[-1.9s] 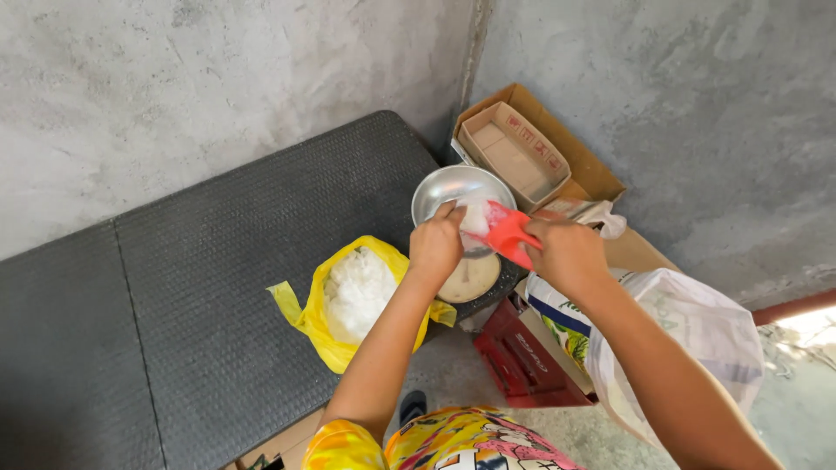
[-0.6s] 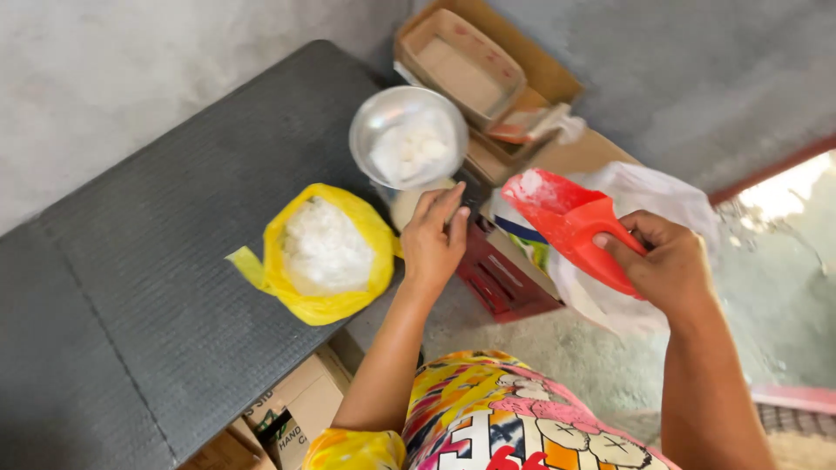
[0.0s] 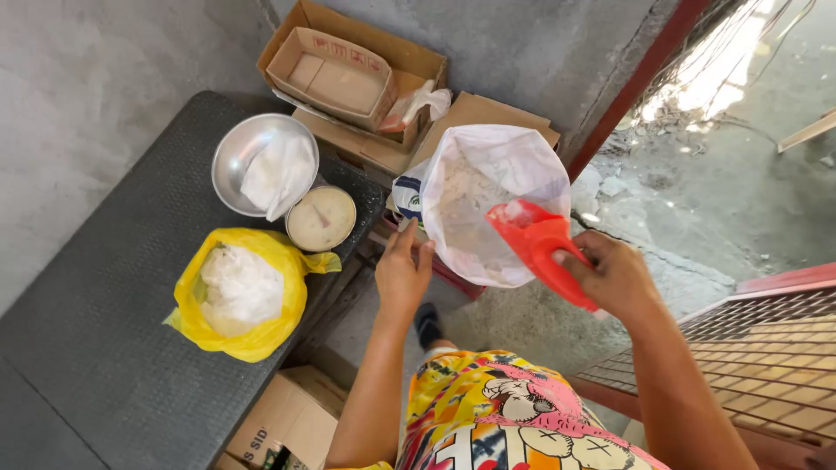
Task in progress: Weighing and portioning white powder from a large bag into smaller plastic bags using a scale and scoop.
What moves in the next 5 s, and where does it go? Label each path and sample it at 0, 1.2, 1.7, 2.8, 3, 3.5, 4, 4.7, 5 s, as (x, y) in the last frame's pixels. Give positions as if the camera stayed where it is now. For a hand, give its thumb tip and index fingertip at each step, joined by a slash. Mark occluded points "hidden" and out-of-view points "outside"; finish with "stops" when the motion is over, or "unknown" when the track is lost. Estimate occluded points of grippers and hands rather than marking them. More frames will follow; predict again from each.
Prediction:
red plastic scoop: (538, 244) (463, 203) (468, 226) (484, 212) (506, 222) (497, 240) (376, 205) (237, 151) (257, 147)
small clear plastic bag of white powder: (278, 175) (278, 175) (278, 175) (278, 175) (278, 175) (278, 175) (278, 175) (266, 161) (264, 160)
left hand: (431, 243)/(415, 220) (416, 218)/(409, 191) (424, 219)/(417, 193) (424, 220)/(411, 195) (438, 225)/(430, 201) (416, 248)/(407, 231) (307, 213)/(287, 184) (221, 185)/(219, 163) (220, 180)/(206, 158)
right hand: (559, 256)/(572, 247) (476, 207)/(483, 207) (485, 236)/(490, 235) (506, 225)/(513, 213) (533, 238)/(541, 225) (532, 250)/(538, 232) (404, 208)/(411, 190) (246, 149)/(254, 138) (276, 140)/(285, 137)

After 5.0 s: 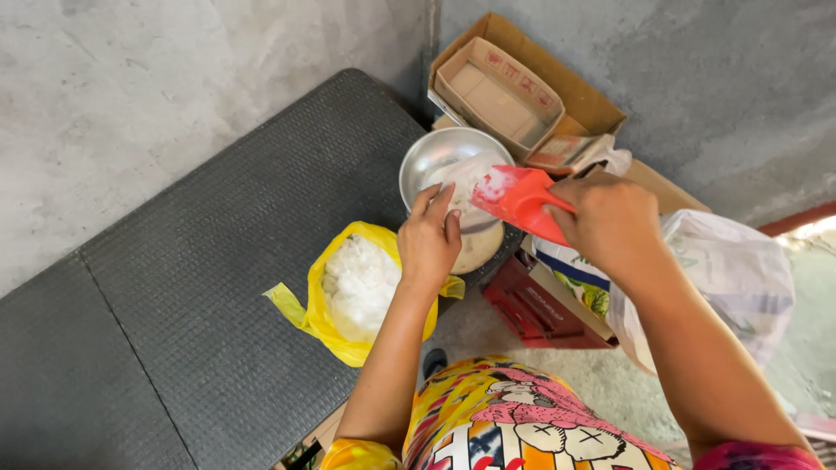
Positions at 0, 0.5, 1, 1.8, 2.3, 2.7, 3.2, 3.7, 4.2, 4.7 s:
red plastic scoop: (521, 200) (716, 314) (753, 366) (616, 288) (625, 298) (641, 327) (625, 299) (713, 343) (732, 365) (617, 282)
left hand: (453, 213)/(451, 187) (620, 298)/(621, 272) (666, 343)/(664, 331) (627, 317)/(627, 282) (620, 318)/(621, 285) (620, 324)/(621, 290) (619, 325)/(621, 289) (628, 325)/(623, 291) (645, 359)/(641, 329) (534, 288)/(530, 261)
right hand: (552, 204)/(560, 202) (764, 344)/(775, 332) (796, 393)/(803, 371) (613, 309)/(615, 305) (646, 307)/(643, 304) (657, 341)/(665, 341) (640, 314)/(642, 310) (747, 372)/(757, 353) (784, 393)/(796, 368) (663, 304)/(670, 278)

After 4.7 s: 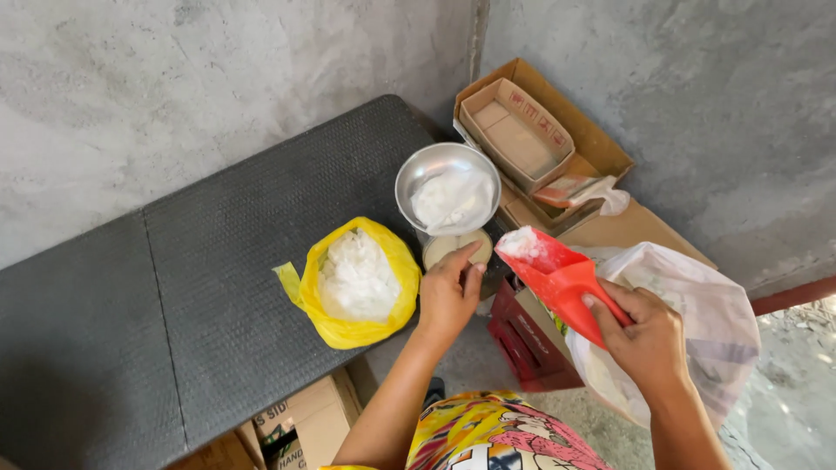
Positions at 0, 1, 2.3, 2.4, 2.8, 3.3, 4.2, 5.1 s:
red plastic scoop: (556, 277) (473, 198) (655, 365) (633, 339) (586, 315) (609, 357) (597, 327) (603, 343)
small clear plastic bag of white powder: (451, 198) (436, 181) (438, 193) stops
left hand: (479, 267)/(478, 243) (409, 201)/(407, 178) (578, 341)/(576, 312) (577, 339)/(581, 315) (570, 326)/(574, 303) stops
right hand: (593, 300)/(602, 278) (493, 209)/(495, 190) (673, 382)/(673, 352) (649, 354)/(647, 327) (603, 313)/(593, 299) (622, 371)/(621, 351) (610, 351)/(614, 324) (621, 357)/(623, 342)

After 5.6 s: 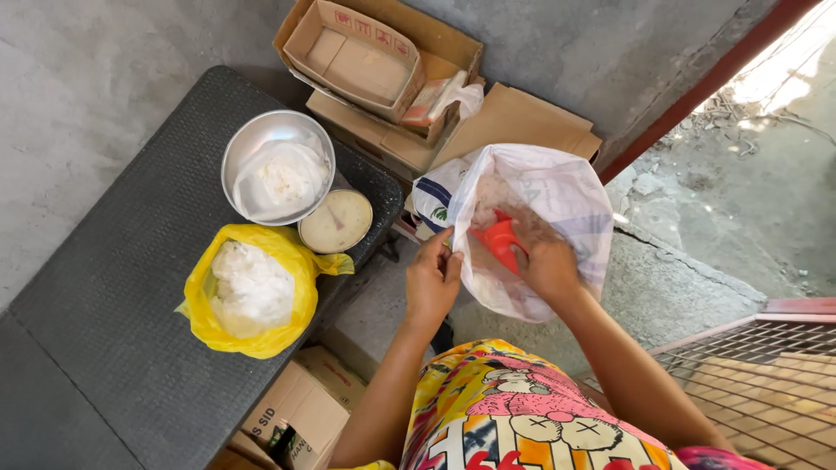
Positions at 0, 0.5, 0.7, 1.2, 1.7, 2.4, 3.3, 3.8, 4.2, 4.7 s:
red plastic scoop: (498, 240) (555, 266) (555, 268) (412, 226) (267, 191) (229, 181) (346, 195) (599, 266) (544, 271) (487, 237)
small clear plastic bag of white powder: (281, 179) (281, 179) (281, 179) (281, 179) (281, 175) (279, 176) (298, 171) stops
left hand: (459, 255)/(450, 230) (481, 289)/(473, 267) (477, 299)/(469, 280) (319, 263)/(305, 243) (258, 216)/(243, 190) (250, 216)/(240, 193) (278, 233)/(265, 214) (469, 267)/(458, 244) (477, 266)/(467, 236) (467, 260)/(457, 229)
right hand: (515, 249)/(514, 222) (590, 278)/(587, 244) (594, 278)/(593, 240) (449, 230)/(437, 191) (291, 187)/(259, 163) (238, 170)/(232, 162) (376, 198)/(360, 160) (644, 275)/(644, 241) (565, 280)/(557, 252) (500, 245)/(499, 223)

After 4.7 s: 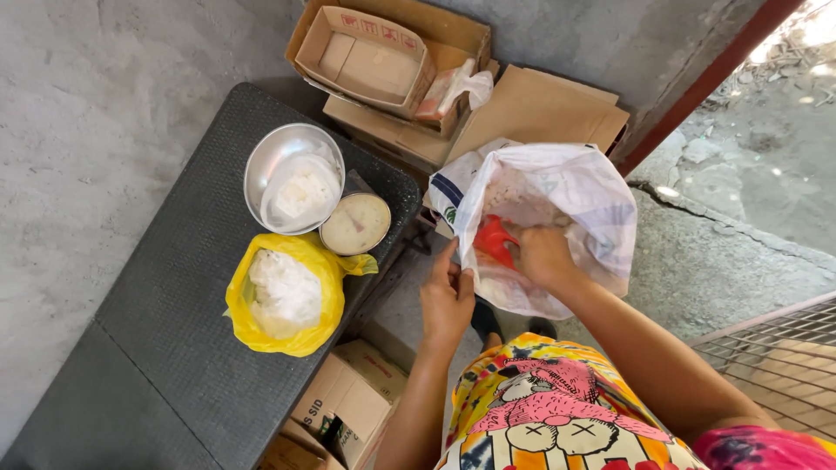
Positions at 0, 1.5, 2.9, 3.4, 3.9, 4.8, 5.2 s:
red plastic scoop: (494, 240) (527, 285) (289, 208) (485, 235) (551, 262) (491, 227) (498, 229)
left hand: (468, 271)/(454, 240) (454, 311)/(437, 288) (259, 252)/(231, 232) (417, 257)/(406, 236) (484, 271)/(470, 247) (465, 260)/(456, 234) (461, 257)/(452, 232)
right hand: (508, 248)/(505, 224) (571, 294)/(566, 261) (313, 210)/(292, 189) (529, 244)/(524, 206) (572, 282)/(560, 240) (498, 236)/(488, 218) (515, 242)/(502, 216)

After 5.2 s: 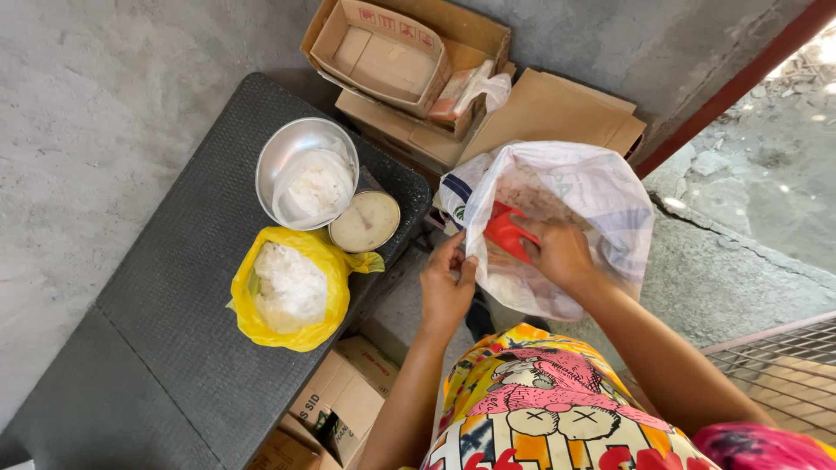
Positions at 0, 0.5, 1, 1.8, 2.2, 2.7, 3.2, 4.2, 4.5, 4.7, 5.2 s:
red plastic scoop: (508, 231) (590, 267) (549, 285) (274, 227) (327, 223) (540, 267) (531, 280) (432, 286) (393, 289) hidden hidden
small clear plastic bag of white powder: (313, 185) (313, 185) (313, 185) (300, 188) (303, 202) (303, 202) (303, 202) (300, 199) (256, 179) (257, 178) (300, 172)
left hand: (472, 258)/(464, 232) (489, 272)/(478, 249) (458, 306)/(449, 288) (309, 240)/(278, 218) (310, 252)/(278, 227) (422, 276)/(406, 251) (488, 304)/(476, 283) (265, 225)/(267, 224) (189, 209)/(190, 209) (181, 200)/(182, 198) (298, 196)/(237, 179)
right hand: (525, 244)/(514, 218) (628, 281)/(620, 249) (598, 283)/(589, 245) (316, 216)/(288, 203) (374, 222)/(358, 193) (587, 276)/(595, 247) (558, 280)/(546, 252) (309, 181)/(292, 177) (264, 106)/(249, 102) (283, 184)/(270, 115) (271, 155)/(268, 142)

